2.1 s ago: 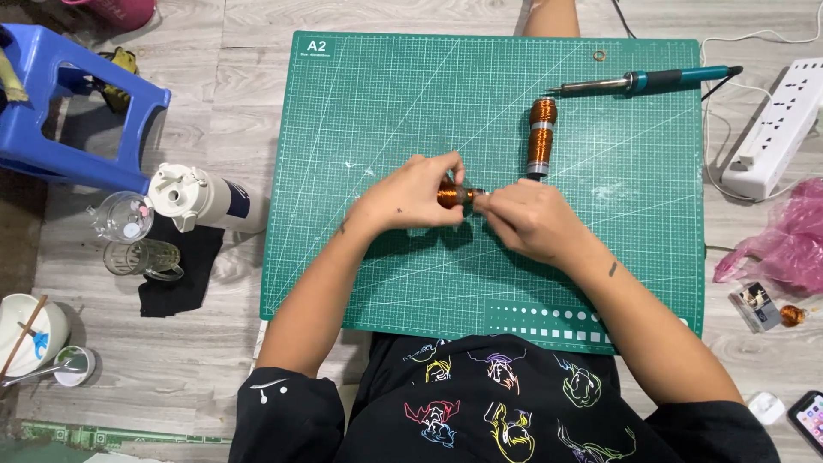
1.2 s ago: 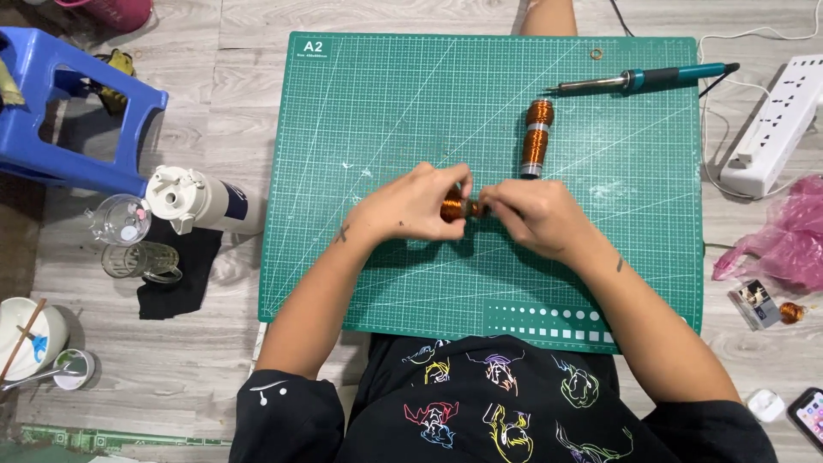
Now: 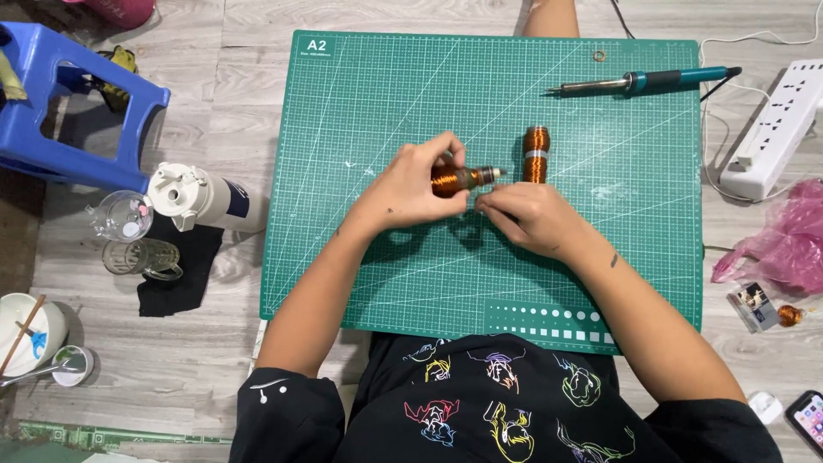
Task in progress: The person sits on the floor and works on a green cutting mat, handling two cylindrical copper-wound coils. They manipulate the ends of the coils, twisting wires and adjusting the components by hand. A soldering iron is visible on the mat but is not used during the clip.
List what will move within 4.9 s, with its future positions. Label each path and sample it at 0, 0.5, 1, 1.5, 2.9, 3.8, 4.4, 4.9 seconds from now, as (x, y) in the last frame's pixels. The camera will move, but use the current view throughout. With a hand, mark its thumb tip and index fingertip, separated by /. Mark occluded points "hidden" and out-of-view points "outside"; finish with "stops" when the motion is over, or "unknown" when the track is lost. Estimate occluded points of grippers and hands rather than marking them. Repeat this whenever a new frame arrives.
copper-wound coil with protruding shaft: (460, 180) (464, 211) (457, 181) (454, 170) (337, 79) (379, 145) (448, 176) (461, 181)
copper-wound coil with grey bands: (536, 158) (536, 158) (536, 158) (536, 148) (622, 129) (627, 130) (643, 135) (643, 135)
left hand: (468, 197)/(460, 168) (461, 224)/(467, 203) (460, 201)/(472, 170) (458, 190)/(465, 159) (353, 91)/(339, 64) (387, 167)/(398, 131) (453, 197)/(462, 167) (463, 200)/(460, 168)
right hand: (486, 202)/(484, 211) (497, 189)/(485, 187) (496, 187)/(497, 197) (511, 189)/(494, 163) (639, 147)/(632, 104) (629, 132)/(613, 84) (478, 199)/(486, 211) (487, 200)/(488, 205)

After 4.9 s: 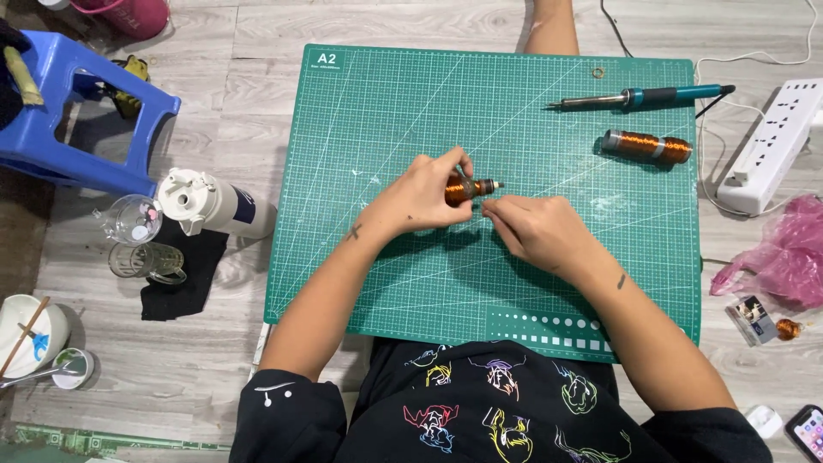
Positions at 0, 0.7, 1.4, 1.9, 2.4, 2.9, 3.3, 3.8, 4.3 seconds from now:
copper-wound coil with protruding shaft: (467, 189) (462, 187) (461, 178) (476, 219) (467, 211) (456, 185) (466, 212) (466, 215) (459, 200)
left hand: (469, 207)/(466, 176) (465, 204)/(462, 175) (464, 197)/(460, 167) (473, 234)/(483, 209) (464, 227)/(473, 203) (454, 202)/(452, 173) (469, 233)/(476, 203) (463, 231)/(472, 207) (454, 216)/(458, 189)
right hand: (492, 208)/(493, 213) (486, 217)/(491, 230) (486, 216)/(487, 221) (503, 191)/(496, 202) (502, 205)/(496, 211) (475, 224)/(478, 232) (496, 196)/(490, 201) (500, 193)/(493, 202) (484, 217)/(485, 226)

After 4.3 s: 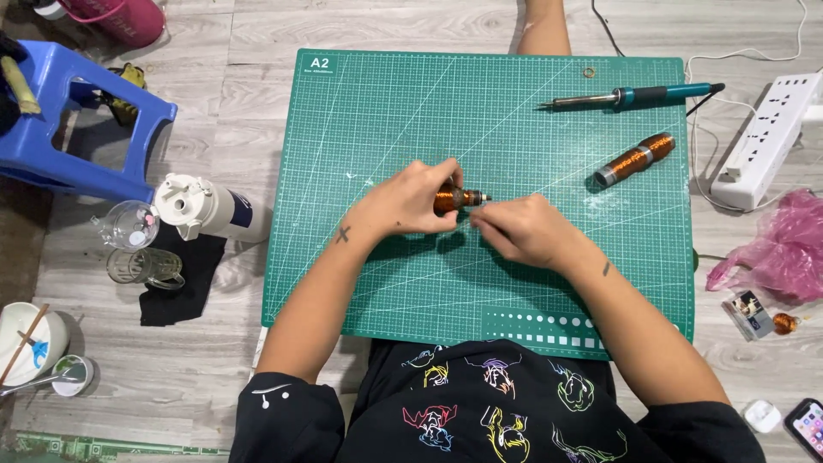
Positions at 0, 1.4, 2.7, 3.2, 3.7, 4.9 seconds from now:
copper-wound coil with protruding shaft: (455, 199) (471, 221) (477, 226) (467, 198) (462, 193) (473, 219)
left hand: (451, 215)/(454, 189) (467, 235)/(477, 212) (473, 238)/(485, 214) (459, 214)/(464, 188) (460, 212)/(463, 179) (469, 236)/(476, 209)
right hand: (481, 216)/(481, 225) (501, 188)/(492, 198) (501, 190)/(496, 201) (489, 218)/(484, 229) (481, 223)/(481, 231) (503, 196)/(496, 202)

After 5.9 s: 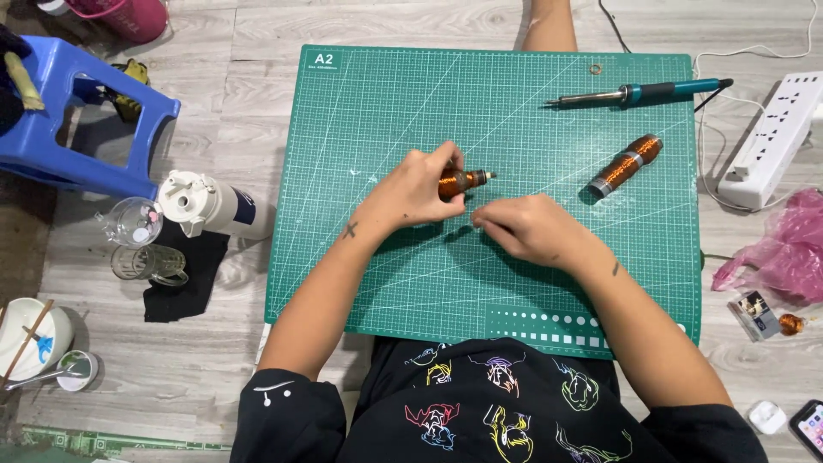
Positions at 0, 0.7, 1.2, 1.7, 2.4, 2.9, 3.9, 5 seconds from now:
copper-wound coil with protruding shaft: (460, 181) (458, 193) (459, 185) (466, 209) (462, 203) (472, 219) (462, 188) (472, 211)
left hand: (460, 198)/(456, 170) (460, 211)/(455, 184) (468, 206)/(461, 176) (469, 225)/(476, 198) (465, 221)/(467, 191) (468, 232)/(479, 209) (461, 202)/(461, 177) (470, 226)/(477, 197)
right hand: (484, 218)/(483, 228) (487, 209)/(485, 218) (482, 210)/(487, 222) (495, 201)/(498, 209) (495, 213)/(490, 206) (501, 185)/(495, 189) (496, 197)/(491, 211) (500, 190)/(492, 198)

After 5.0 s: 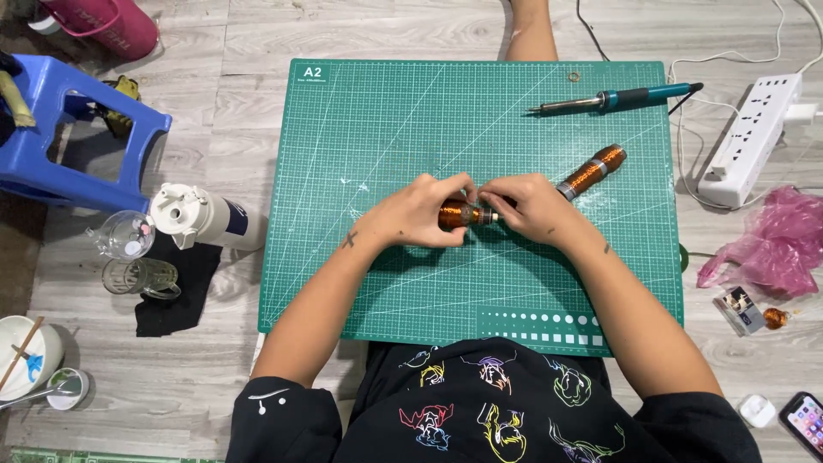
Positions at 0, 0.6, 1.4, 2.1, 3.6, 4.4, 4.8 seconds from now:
copper-wound coil with protruding shaft: (463, 215) (459, 213) (459, 191) (462, 195) (469, 191) stops
left hand: (461, 229)/(468, 201) (455, 226)/(478, 201) (462, 210)/(474, 189) (464, 214)/(473, 194) (469, 209)/(480, 193) stops
right hand: (490, 193)/(482, 202) (490, 197)/(499, 213) (500, 196)/(483, 185) (498, 202)/(483, 190) (502, 206)/(493, 189) stops

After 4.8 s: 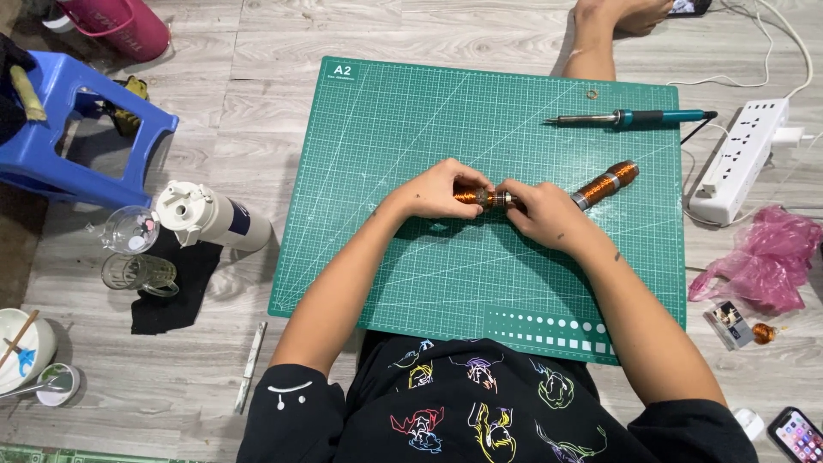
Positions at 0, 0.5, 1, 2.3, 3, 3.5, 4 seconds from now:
copper-wound coil with protruding shaft: (480, 197) (480, 197) (478, 197) (478, 196) (473, 181) (481, 210) (467, 186)
left hand: (478, 211)/(490, 197) (479, 212)/(491, 197) (478, 211)/(490, 197) (478, 211)/(490, 197) (476, 196)/(484, 175) (479, 223)/(489, 197) (464, 201)/(465, 175)
right hand: (511, 211)/(502, 196) (511, 212)/(504, 199) (510, 212)/(502, 197) (510, 211)/(503, 198) (498, 207)/(492, 205) (512, 194)/(504, 195) (488, 219)/(486, 224)

